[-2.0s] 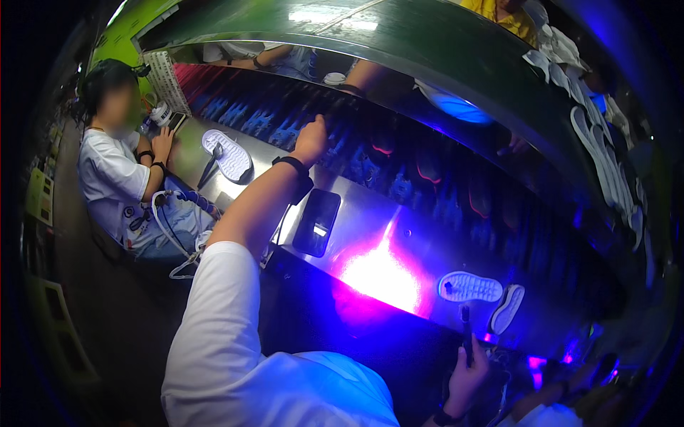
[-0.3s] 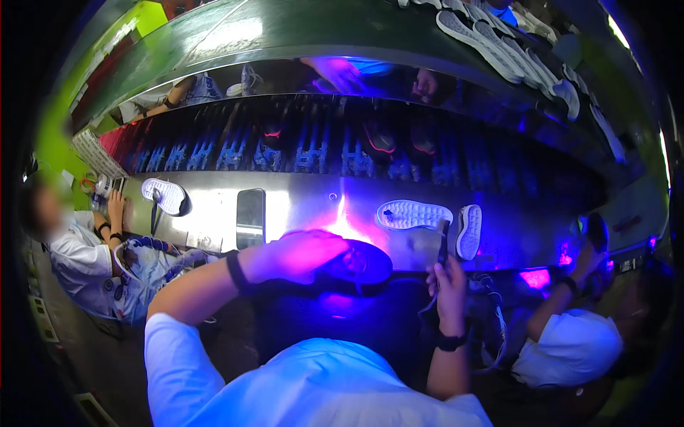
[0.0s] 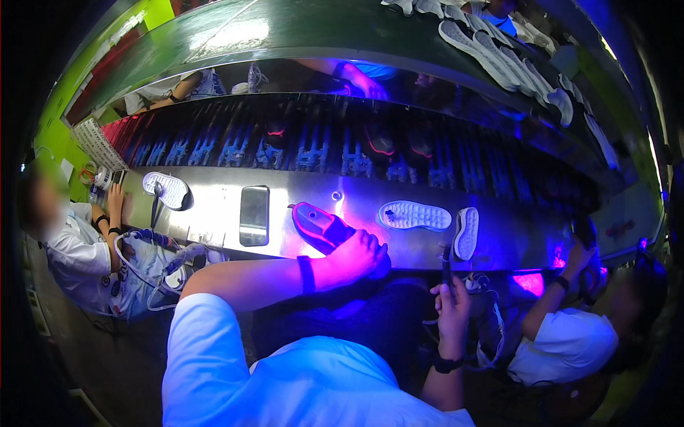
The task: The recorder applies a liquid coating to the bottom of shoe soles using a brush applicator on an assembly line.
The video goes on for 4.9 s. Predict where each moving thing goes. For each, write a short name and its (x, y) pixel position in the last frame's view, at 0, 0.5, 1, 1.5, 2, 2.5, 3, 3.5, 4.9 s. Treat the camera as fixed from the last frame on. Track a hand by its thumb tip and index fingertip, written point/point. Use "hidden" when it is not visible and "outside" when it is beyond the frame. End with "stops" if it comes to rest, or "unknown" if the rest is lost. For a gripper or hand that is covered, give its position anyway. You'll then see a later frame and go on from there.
black brush applicator: (447, 267) (408, 259) (374, 247) (377, 256) (377, 273) (380, 291) (389, 307) (400, 309) (432, 279)
black shoe with red trim: (337, 237) (320, 266) (324, 274) (329, 278) (331, 276) (330, 276) (333, 274) (344, 269) (360, 248)
left hand: (363, 267)/(385, 240) (345, 308)/(328, 257) (325, 312)/(331, 291) (328, 317)/(338, 298) (329, 317)/(340, 297) (328, 313)/(340, 293) (337, 310)/(349, 281) (359, 302)/(360, 263) (389, 267)/(375, 214)
right hand: (443, 287)/(447, 272) (411, 275)/(415, 263) (377, 260)/(380, 249) (379, 269)/(383, 257) (378, 286)/(382, 274) (381, 304)/(384, 292) (390, 320)/(388, 306) (400, 322)/(399, 308) (434, 297)/(439, 277)

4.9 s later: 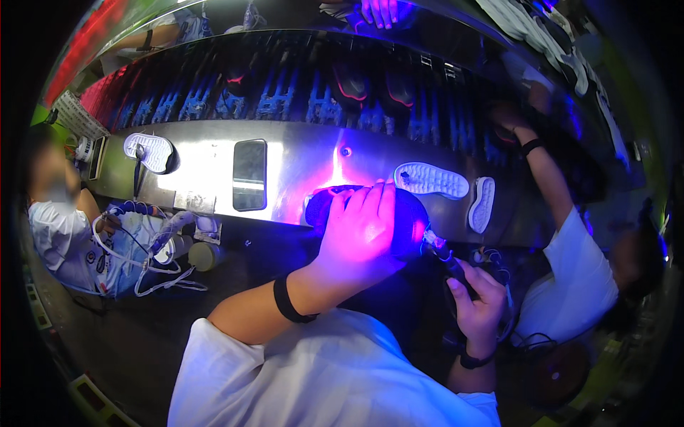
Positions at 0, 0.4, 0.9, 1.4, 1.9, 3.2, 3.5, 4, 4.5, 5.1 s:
black brush applicator: (448, 259) (445, 217) (427, 211) (432, 223) (425, 229) (422, 262) (443, 282) (461, 266) (453, 242) (444, 257)
black shoe with red trim: (369, 221) (363, 185) (350, 195) (362, 240) (364, 240) (367, 247) (365, 233) (372, 243) (365, 243) (381, 249)
left hand: (400, 242)/(388, 182) (397, 224)/(374, 149) (342, 233)/(352, 152) (353, 289)/(361, 198) (369, 276)/(376, 211) (369, 240)/(363, 198) (364, 218)/(357, 187) (353, 208)/(368, 217) (339, 230)/(377, 254) (355, 229)/(397, 252)
right hand: (448, 279)/(456, 258) (439, 236)/(446, 215) (427, 235)/(432, 217) (431, 245)/(434, 220) (425, 247)/(425, 225) (424, 280)/(425, 260) (443, 296)/(444, 276) (461, 282)/(467, 258) (452, 258)/(456, 230) (436, 268)/(441, 248)

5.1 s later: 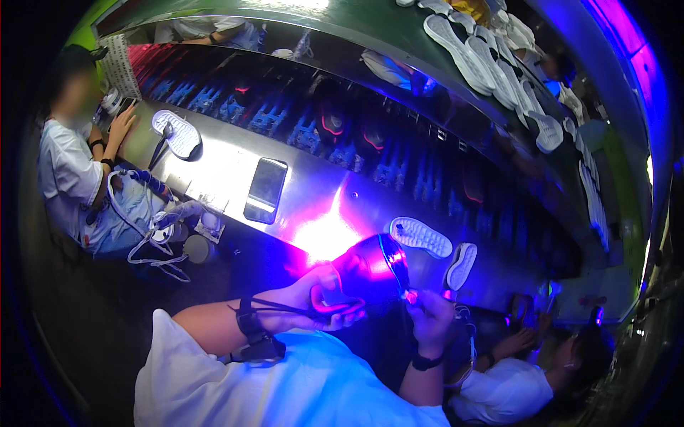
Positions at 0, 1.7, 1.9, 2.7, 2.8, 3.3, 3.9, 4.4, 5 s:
black brush applicator: (414, 298) (422, 265) (442, 303) (440, 292) (440, 301) (377, 258) (373, 280) (369, 311) (382, 318)
black shoe with red trim: (361, 275) (273, 92) stops
black shoe with red trim: (373, 131) (348, 137) (395, 151) (356, 238) (365, 240) (333, 266) (325, 265) (330, 268) (346, 274)
left hand: (343, 256)/(374, 284) (359, 137)/(360, 137) (397, 155)/(393, 139) (361, 273)/(392, 252) (365, 270)/(402, 243) (321, 312)/(330, 292) (319, 319)/(332, 306) (320, 320)/(336, 306) (337, 315)/(353, 295)
right hand: (405, 306)/(412, 290) (412, 285)/(418, 274) (431, 317)/(437, 309) (434, 306)/(435, 297) (432, 311)/(436, 300) (380, 272)/(382, 263) (372, 292)/(377, 281) (369, 322)/(369, 311) (381, 328)/(382, 315)

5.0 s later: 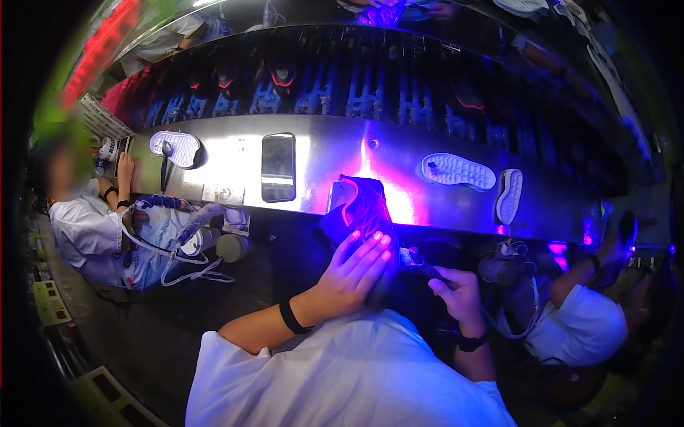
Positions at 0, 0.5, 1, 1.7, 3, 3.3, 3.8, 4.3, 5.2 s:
black brush applicator: (427, 270) (436, 269) (446, 285) (491, 240) (468, 211) (460, 220) (448, 248) (454, 274) (484, 275)
black shoe with red trim: (363, 235) (369, 233) (382, 231) (410, 190) (404, 226) (403, 236) (403, 234) (390, 229) (394, 239)
left hand: (377, 278)/(387, 253) (383, 278)/(395, 246) (403, 267)/(413, 222) (441, 221)/(438, 154) (392, 283)/(405, 189) (407, 275)/(414, 207) (414, 237)/(407, 204) (398, 230)/(394, 193) (390, 207)/(396, 212)
right hand: (428, 282)/(428, 266) (435, 281)/(434, 265) (443, 298)/(440, 281) (484, 255)/(493, 237) (468, 232)/(468, 211) (463, 240)/(463, 220) (447, 262)/(447, 244) (454, 288)/(452, 269) (480, 291)/(485, 270)

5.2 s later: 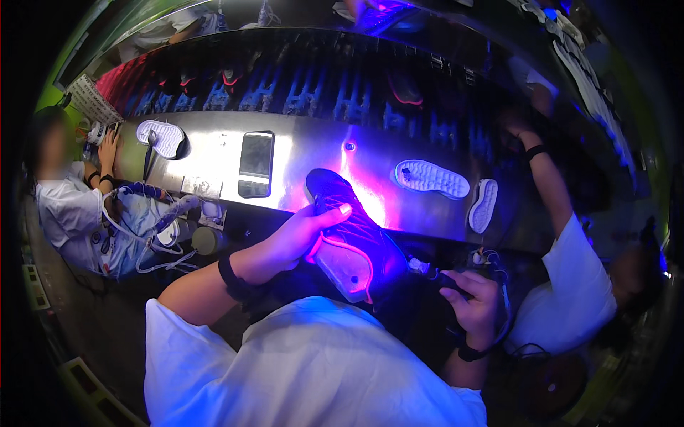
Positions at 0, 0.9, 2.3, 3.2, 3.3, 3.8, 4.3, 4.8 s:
black brush applicator: (440, 278) (430, 239) (438, 243) (428, 255) (430, 259) (450, 241) (462, 225) (458, 223)
black shoe with red trim: (351, 237) (343, 238) (353, 204) (362, 214) (361, 212) (361, 167) (258, 56) (264, 75)
black shoe with red trim: (404, 90) (404, 90) (404, 90) (404, 90) (404, 90) (404, 90) (404, 90) (361, 76)
left hand: (347, 206)/(355, 212) (318, 221)/(358, 249) (329, 225)/(351, 176) (351, 247)/(376, 264) (356, 247)/(378, 259) (341, 166)/(379, 153) (291, 60)/(281, 58) (383, 81)/(375, 80)
right hand: (436, 293)/(442, 272) (424, 253)/(429, 226) (431, 261)/(438, 239) (433, 275)/(441, 252) (432, 280)/(439, 257) (443, 259)/(446, 242) (454, 248)/(455, 238) (447, 245)/(453, 229)

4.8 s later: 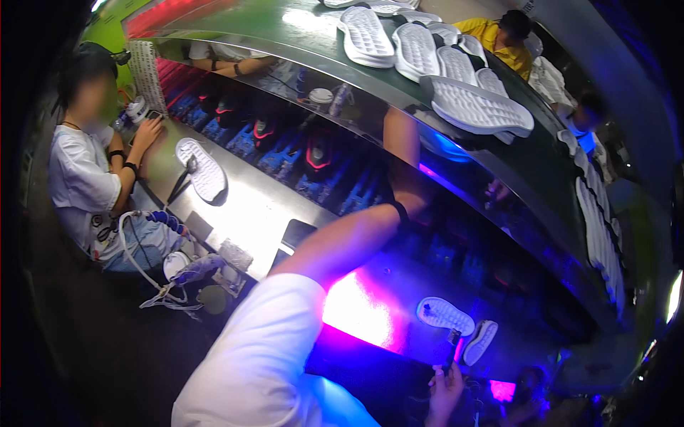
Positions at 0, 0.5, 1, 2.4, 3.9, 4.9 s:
black brush applicator: (450, 352) (448, 357) (448, 343) (442, 348) (401, 344) (388, 363)
black shoe with red trim: (411, 203) (381, 187) (352, 164) stops
black shoe with red trim: hidden hidden (453, 222) (412, 219) (358, 362) (355, 357)
left hand: (422, 196)/(415, 190) (395, 169)/(388, 150) (319, 245)/(299, 201) (402, 216)/(407, 211) (345, 389)/(357, 368) (340, 389)/(357, 379)
right hand: (435, 370)/(444, 356) (437, 373)/(445, 362) (437, 358)/(444, 348) (433, 362)/(441, 351) (404, 358)/(409, 348) (385, 375)/(388, 363)

